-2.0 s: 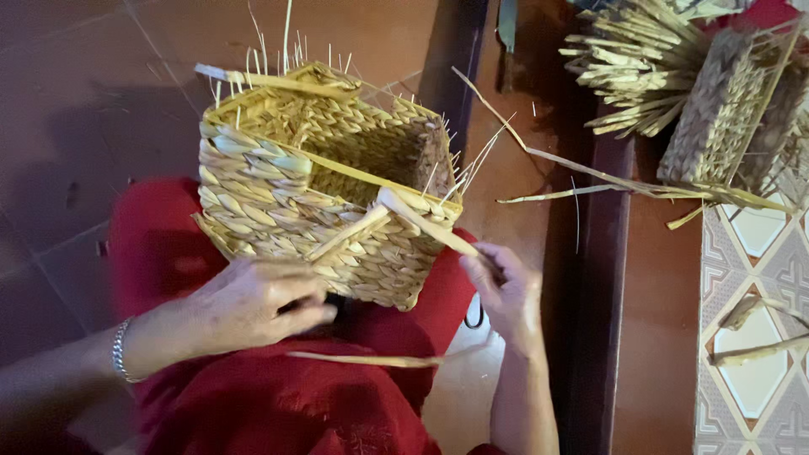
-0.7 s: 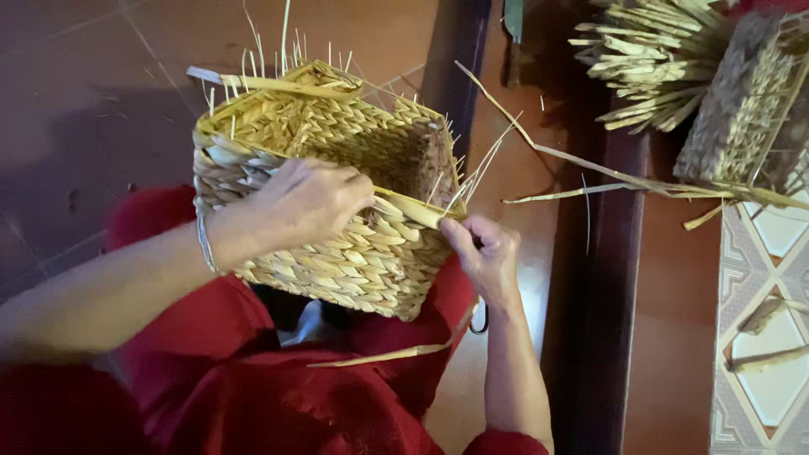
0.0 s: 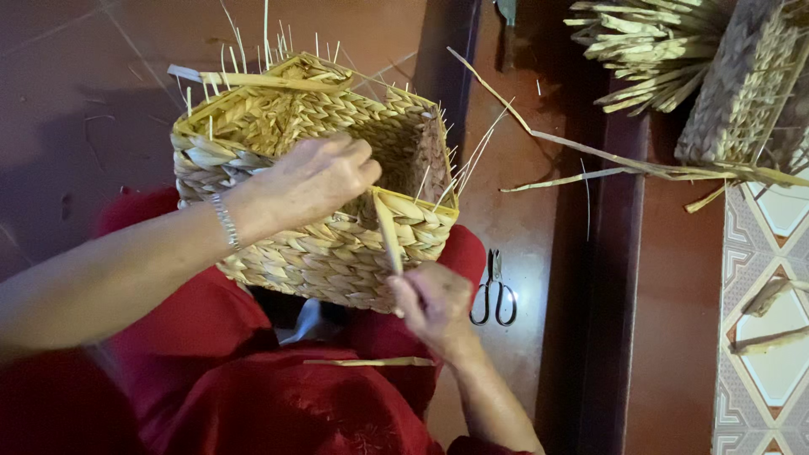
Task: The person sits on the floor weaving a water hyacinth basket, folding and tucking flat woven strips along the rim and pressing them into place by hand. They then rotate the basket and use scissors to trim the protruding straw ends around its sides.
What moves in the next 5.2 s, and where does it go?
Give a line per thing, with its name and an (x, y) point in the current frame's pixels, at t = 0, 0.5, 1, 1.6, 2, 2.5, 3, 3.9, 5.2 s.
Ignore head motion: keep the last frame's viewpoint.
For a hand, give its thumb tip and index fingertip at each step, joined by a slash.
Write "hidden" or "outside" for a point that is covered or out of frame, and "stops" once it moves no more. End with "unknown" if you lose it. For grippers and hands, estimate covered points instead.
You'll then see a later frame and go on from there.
long water hyacinth strip: (411, 291) (408, 284) (394, 280) (392, 282) (391, 282) (391, 281) (391, 283) (400, 304) (428, 319)
short water hyacinth strip: (369, 187) (368, 183) (408, 175) (411, 198) (411, 204) (406, 204) hidden hidden (408, 196)
left hand: (348, 174)/(353, 170) (354, 203)/(396, 174) (397, 183)/(405, 156) (404, 199)/(406, 198) (397, 202)/(407, 199) (397, 195)/(408, 178) (434, 165)/(434, 164) (392, 174)/(391, 169) (265, 154)/(263, 151)
right hand: (390, 274)/(396, 284) (400, 265)/(412, 258) (390, 237)/(400, 204) (386, 237)/(402, 204) (383, 236)/(398, 209) (386, 235)/(395, 212) (389, 228)/(402, 214) (389, 216)/(402, 219) (438, 233)/(439, 226)

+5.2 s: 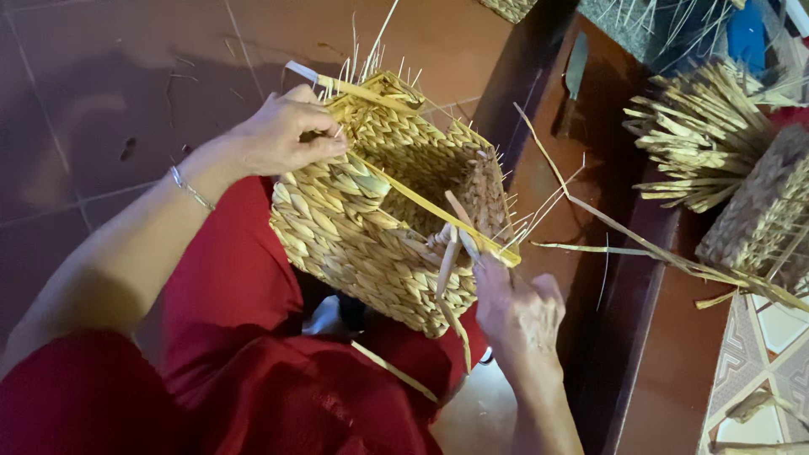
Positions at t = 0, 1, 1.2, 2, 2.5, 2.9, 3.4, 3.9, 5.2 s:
woven water hyacinth basket: (386, 209) (378, 194) (382, 190) (384, 192) (383, 192) (383, 192) (381, 191) (381, 189) (377, 185)
long water hyacinth strip: (460, 329) (460, 329) (460, 329) (470, 326) (472, 329) (457, 314) (441, 310) (525, 322) (463, 291)
short water hyacinth strip: (463, 227) (478, 308) (478, 282) (467, 274) (487, 295) (504, 313) (503, 309) (473, 274) (458, 238)
left hand: (341, 155)/(338, 152) (315, 131)/(307, 142) (317, 127)/(310, 125) (424, 242)/(446, 230) (428, 233)/(451, 220) (429, 248)/(442, 227) (437, 224)/(443, 219) (423, 250)/(466, 218) (454, 233)/(444, 219)
right hand: (482, 268)/(485, 262) (494, 339)/(496, 343) (502, 305)/(509, 300) (457, 308)/(459, 299) (469, 260)/(469, 244) (446, 244)/(469, 241) (442, 257)/(455, 249) (498, 298)/(499, 294) (460, 266)/(462, 278)

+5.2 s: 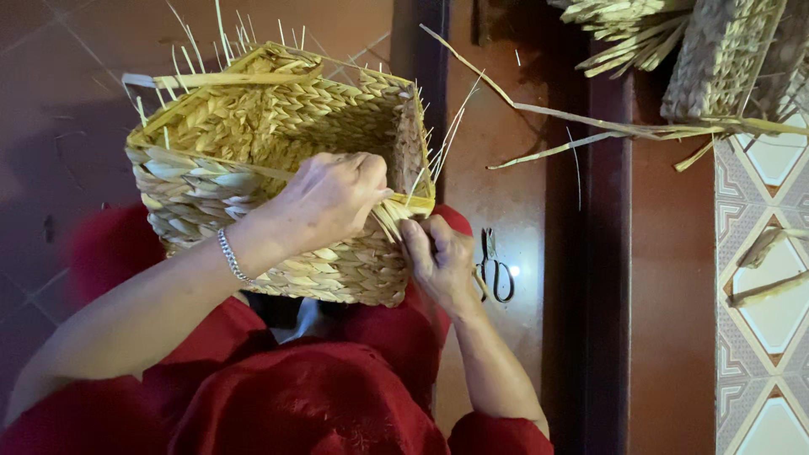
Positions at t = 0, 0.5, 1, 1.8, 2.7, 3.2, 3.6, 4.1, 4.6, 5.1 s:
woven water hyacinth basket: (283, 174) (286, 176) (281, 174) (278, 173) (274, 168) (270, 170) (271, 169) (262, 166) stops
long water hyacinth strip: (411, 250) (420, 269) (443, 243) (430, 234) (429, 241) (432, 244) (439, 255) (440, 255) (439, 266) (448, 373)
short water hyacinth strip: (389, 197) (390, 206) (391, 215) (428, 203) (421, 204) (440, 210) (399, 195) (405, 234) (376, 233) (414, 241)
left hand: (384, 193)/(367, 183) (395, 184)/(383, 165) (380, 167)/(389, 144) (374, 214)/(392, 202) (366, 214)/(374, 199) (360, 220)/(354, 214) (377, 190)/(369, 180) (361, 199)/(360, 176) (337, 196)/(324, 193) (365, 201)/(361, 192)
right hand: (406, 224)/(415, 235) (421, 220)/(436, 223) (429, 243)/(437, 238) (435, 205)/(453, 207) (429, 203)/(436, 204) (389, 200)/(418, 200) (395, 217)/(412, 223) (409, 252)/(430, 242) (475, 271)/(480, 264) (503, 304)/(518, 298)

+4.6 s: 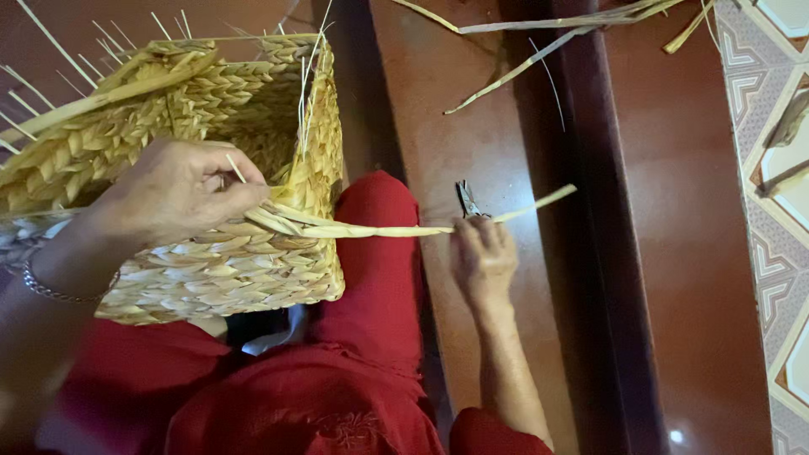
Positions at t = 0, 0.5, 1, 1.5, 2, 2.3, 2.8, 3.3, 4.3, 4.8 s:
woven water hyacinth basket: (177, 183) (170, 189) (179, 191) (188, 193) (194, 194) (183, 194) (192, 193) (188, 193) (171, 189) (160, 192)
long water hyacinth strip: (423, 231) (427, 349) (419, 327) (410, 321) (425, 277) (283, 162) (317, 176) (232, 99) (163, 78) (256, 175)
short water hyacinth strip: (322, 222) (344, 224) hidden hidden hidden hidden hidden (284, 217) stops
left hand: (267, 196)/(257, 195) (299, 193)/(295, 184) (325, 191)/(328, 183) (318, 168)/(335, 166) (323, 165)/(308, 160) (173, 80)/(168, 76) (315, 171)/(310, 175) (306, 146)/(263, 171) outside (239, 167)/(266, 162)
right hand: (457, 229)/(460, 221) (462, 268)/(480, 257) (334, 208)/(332, 201) (342, 206)/(331, 196) (341, 211)/(336, 186) (342, 211)/(336, 197) (358, 202)/(337, 188) (340, 216)/(356, 182) (311, 220)/(313, 180) (310, 215)/(312, 180)

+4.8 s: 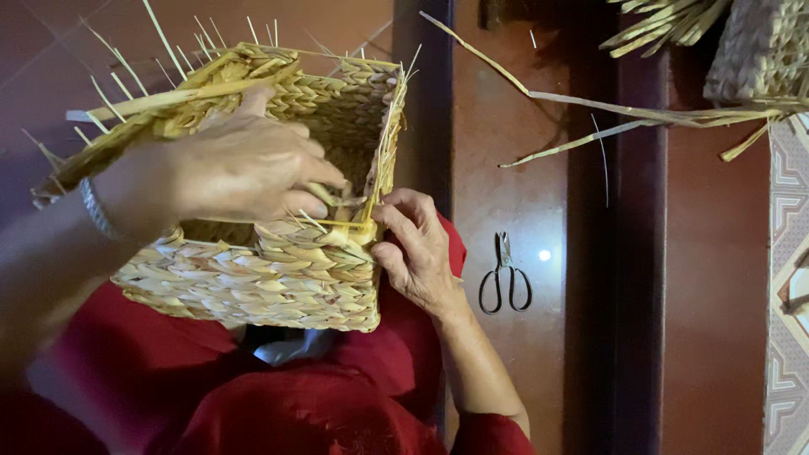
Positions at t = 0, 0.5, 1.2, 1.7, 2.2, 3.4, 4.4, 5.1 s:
long water hyacinth strip: (322, 192) (353, 187) (362, 204) (372, 206) (377, 213) (511, 235) (418, 210) (432, 225)
short water hyacinth strip: (383, 262) (383, 262) (383, 262) (383, 262) (383, 262) (418, 303) (459, 225) (481, 212)
left hand: (312, 183)/(332, 181) (358, 212)/(365, 204) (362, 219)/(341, 227) (358, 218)/(358, 219) (362, 214)/(358, 208) (349, 236)/(336, 229) (364, 210)/(364, 208) (371, 177)/(360, 103)
right hand: (370, 245)/(377, 210) (369, 242)/(377, 213) (388, 231)/(380, 216) (379, 227)/(384, 214) (389, 214)/(388, 218) (727, 230)/(710, 259) (439, 217)/(430, 216) (433, 230)/(433, 220)

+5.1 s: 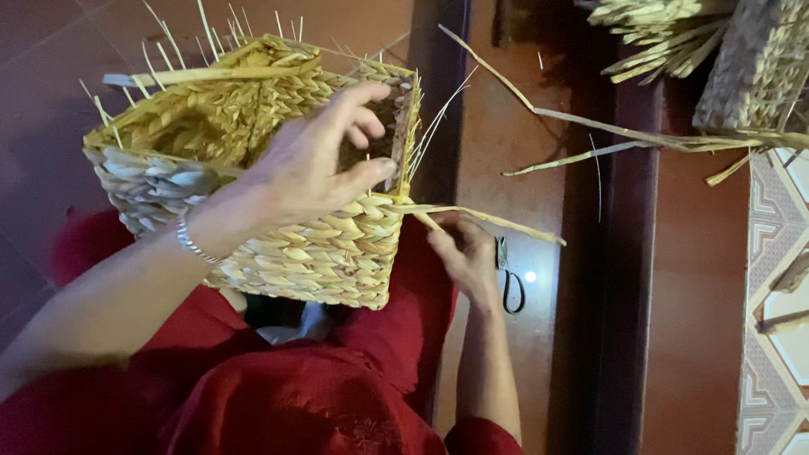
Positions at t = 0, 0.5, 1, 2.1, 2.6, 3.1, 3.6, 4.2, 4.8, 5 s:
woven water hyacinth basket: (260, 174) (260, 173) (220, 158) (343, 114) (346, 120) (340, 120) (345, 126) (341, 130) (348, 129) (355, 126)
long water hyacinth strip: (432, 225) (416, 242) (354, 229) (393, 249) (346, 305) (351, 314) (362, 315) (364, 316) (369, 317) (374, 313)
short water hyacinth strip: (480, 216) (480, 225) (392, 103) (329, 171) (288, 150) (336, 161) (382, 249) (353, 253) stops
left hand: (383, 167)/(377, 95) (387, 202)/(382, 198) (241, 122)/(249, 132) (276, 208)/(283, 211) (295, 221)/(299, 214) (308, 224)/(296, 204) (305, 213)/(297, 217) (299, 222)/(288, 220) (300, 221)/(288, 221) (306, 221)/(303, 222)
right hand: (433, 230)/(433, 221) (406, 257)/(421, 239) (399, 211)/(357, 213) (400, 207)/(381, 195) (344, 307)/(341, 301) (337, 172)/(353, 133) (364, 212)/(359, 198) (334, 233)/(330, 209) stops

